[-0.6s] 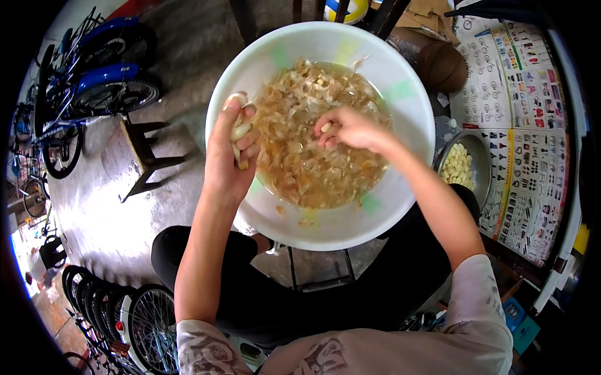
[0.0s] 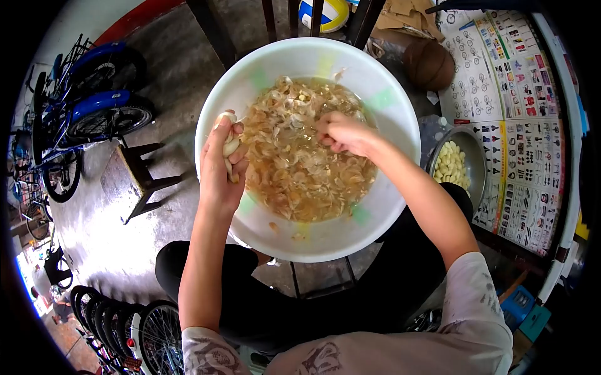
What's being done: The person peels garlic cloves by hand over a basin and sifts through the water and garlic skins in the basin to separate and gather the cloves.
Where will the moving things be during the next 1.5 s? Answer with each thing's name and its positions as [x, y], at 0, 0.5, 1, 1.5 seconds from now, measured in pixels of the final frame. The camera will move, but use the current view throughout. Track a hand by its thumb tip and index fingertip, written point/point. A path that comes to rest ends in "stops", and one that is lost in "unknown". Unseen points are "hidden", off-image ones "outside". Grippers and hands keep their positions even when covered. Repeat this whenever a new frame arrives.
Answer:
right hand: [319, 129]/[319, 131] [324, 134]/[317, 143] [312, 139]/[320, 147] [305, 143]/[284, 142]

